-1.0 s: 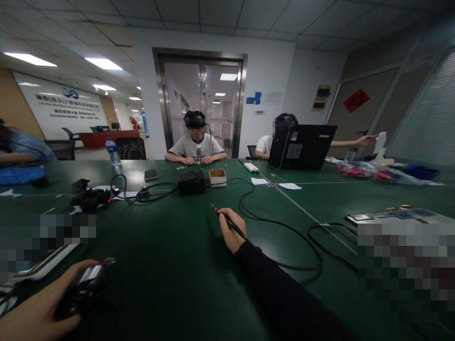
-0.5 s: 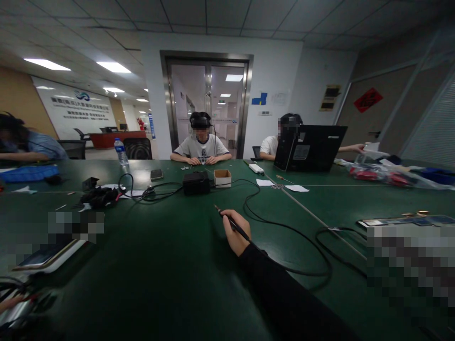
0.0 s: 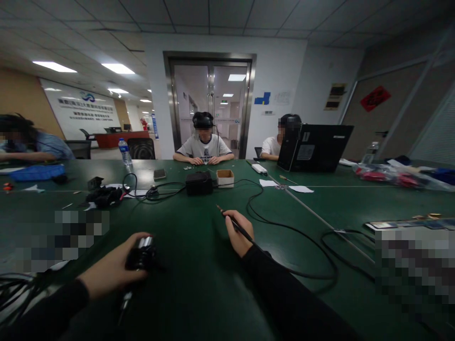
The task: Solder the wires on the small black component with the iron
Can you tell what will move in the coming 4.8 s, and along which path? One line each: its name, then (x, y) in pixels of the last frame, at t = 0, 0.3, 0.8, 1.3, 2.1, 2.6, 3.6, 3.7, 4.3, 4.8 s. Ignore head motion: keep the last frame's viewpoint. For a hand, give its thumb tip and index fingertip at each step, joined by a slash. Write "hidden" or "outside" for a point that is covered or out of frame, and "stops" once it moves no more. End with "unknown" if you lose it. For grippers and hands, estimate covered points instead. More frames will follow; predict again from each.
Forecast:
small black and silver component: hidden (197, 226) (212, 227) (212, 225) stops

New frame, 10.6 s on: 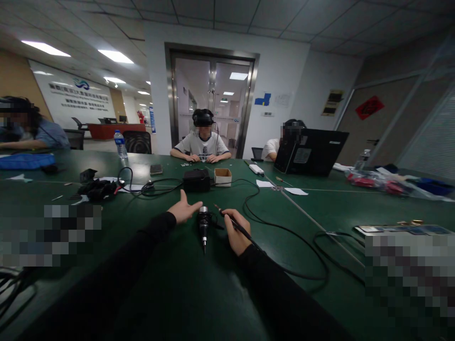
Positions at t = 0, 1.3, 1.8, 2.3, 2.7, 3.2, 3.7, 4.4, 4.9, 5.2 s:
black soldering iron: (236, 224) (234, 222) (230, 225) stops
left hand: (201, 202)/(180, 190) (202, 204)/(206, 203) (202, 205)/(205, 200) stops
right hand: (227, 216)/(221, 215) (225, 216)/(220, 214) (221, 217)/(216, 215) stops

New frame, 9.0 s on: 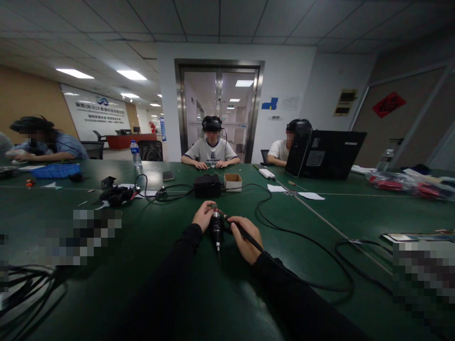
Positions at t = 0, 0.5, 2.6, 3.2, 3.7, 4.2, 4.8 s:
small black and silver component: (217, 225) (217, 228) hidden (144, 259) (219, 224) stops

